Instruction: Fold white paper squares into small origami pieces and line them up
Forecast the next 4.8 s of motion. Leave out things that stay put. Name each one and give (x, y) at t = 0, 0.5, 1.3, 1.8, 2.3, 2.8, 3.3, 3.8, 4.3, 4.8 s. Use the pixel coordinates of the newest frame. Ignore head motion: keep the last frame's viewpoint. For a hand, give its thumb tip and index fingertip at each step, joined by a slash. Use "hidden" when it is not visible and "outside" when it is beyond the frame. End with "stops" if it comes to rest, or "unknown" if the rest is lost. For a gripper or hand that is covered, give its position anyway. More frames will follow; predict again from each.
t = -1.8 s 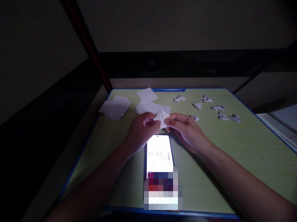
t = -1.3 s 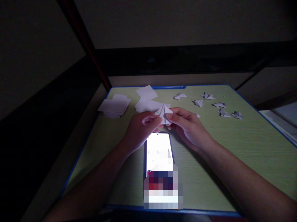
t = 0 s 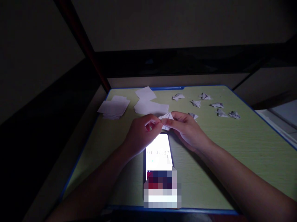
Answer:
white paper origami frog: (167, 120) (169, 119) (168, 120) (170, 118) (168, 118) (170, 117) (167, 117) (168, 116) (162, 114) (162, 113)
left hand: (161, 125)/(160, 129) (162, 125)/(161, 126) (161, 126)/(160, 128) (162, 125)/(160, 128) (161, 125)/(159, 129) (162, 126)/(161, 127) (159, 125)/(158, 128) (160, 123)/(158, 126) (156, 120)/(154, 122) (160, 121)/(160, 124)

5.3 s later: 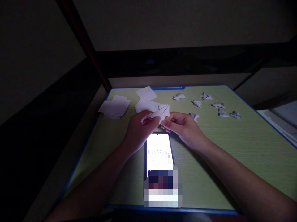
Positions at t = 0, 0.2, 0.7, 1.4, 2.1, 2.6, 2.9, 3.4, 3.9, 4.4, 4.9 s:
left hand: (160, 120)/(159, 122) (161, 121)/(159, 125) (160, 122)/(160, 125) (160, 122)/(159, 125) (161, 124)/(160, 128) (163, 125)/(160, 130) (161, 125)/(158, 130) (163, 124)/(159, 128) (160, 125)/(159, 128) (162, 123)/(160, 127) (161, 123)/(161, 127)
right hand: (160, 125)/(166, 127) (160, 124)/(168, 128) (162, 124)/(166, 127) (162, 121)/(164, 125) stops

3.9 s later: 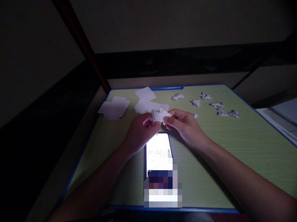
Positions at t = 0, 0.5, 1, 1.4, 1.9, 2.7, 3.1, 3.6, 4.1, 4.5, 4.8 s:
left hand: (159, 125)/(158, 128) (161, 123)/(160, 127) (161, 123)/(160, 127) (160, 121)/(160, 124) (161, 120)/(159, 125) (160, 119)/(159, 126) (159, 117)/(157, 126) (154, 112)/(155, 123) (156, 116)/(152, 117) (156, 116)/(156, 123) (155, 120)/(155, 126)
right hand: (163, 118)/(166, 122) (162, 119)/(165, 122) (162, 120)/(165, 123) (162, 118)/(164, 123) (164, 116)/(167, 124) (161, 119)/(165, 125) (161, 120)/(165, 125) (163, 116)/(167, 124) (164, 115)/(164, 118) (166, 114)/(168, 119) (166, 113)/(165, 117)

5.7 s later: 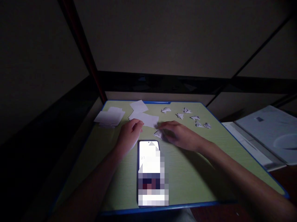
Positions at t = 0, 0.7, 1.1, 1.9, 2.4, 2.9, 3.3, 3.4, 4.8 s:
white paper origami frog: (158, 134) (162, 135) (160, 136) (162, 137) (162, 135) (160, 136) (169, 140) (169, 140) (179, 143)
left hand: (143, 123)/(143, 129) (142, 123)/(143, 130) (143, 124)/(144, 130) (144, 124)/(145, 132) (145, 125)/(145, 133) (143, 125)/(144, 131) (144, 125)/(145, 132) (144, 125)/(145, 131) (146, 128)/(146, 136)
right hand: (168, 136)/(157, 129) (176, 138)/(167, 133) (168, 138)/(164, 133) (171, 141)/(171, 141) (170, 141)/(170, 142) (169, 135)/(155, 131) (186, 140)/(173, 132) (188, 141)/(174, 134) (185, 147)/(183, 145)

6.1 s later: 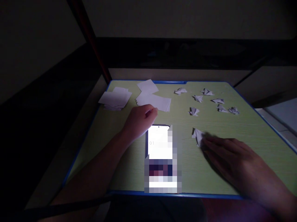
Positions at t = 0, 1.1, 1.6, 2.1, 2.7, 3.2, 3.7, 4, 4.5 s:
right hand: (209, 155)/(199, 143) (213, 155)/(201, 144) (212, 158)/(201, 144) (213, 159)/(202, 142) (211, 157)/(202, 142) (208, 155)/(202, 144) (204, 141)/(195, 130) (201, 142)/(195, 126) (199, 136)/(189, 125)

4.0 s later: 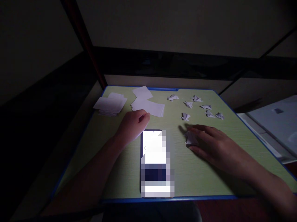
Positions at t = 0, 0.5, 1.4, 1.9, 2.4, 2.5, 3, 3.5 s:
white paper origami frog: (191, 138) (191, 139) (189, 138) (172, 125) (161, 114) stops
left hand: (148, 115)/(146, 124) (148, 115)/(145, 125) (147, 116)/(145, 125) (161, 118)/(161, 126) (161, 121)/(160, 128) (162, 121)/(161, 127) (162, 121)/(162, 128) (163, 122)/(165, 118)
right hand: (193, 146)/(187, 131) (191, 141)/(182, 130) (192, 142)/(184, 131) (175, 133)/(172, 119) (163, 125)/(164, 109) (162, 123)/(163, 115) (162, 124)/(166, 122) (163, 123)/(166, 125)

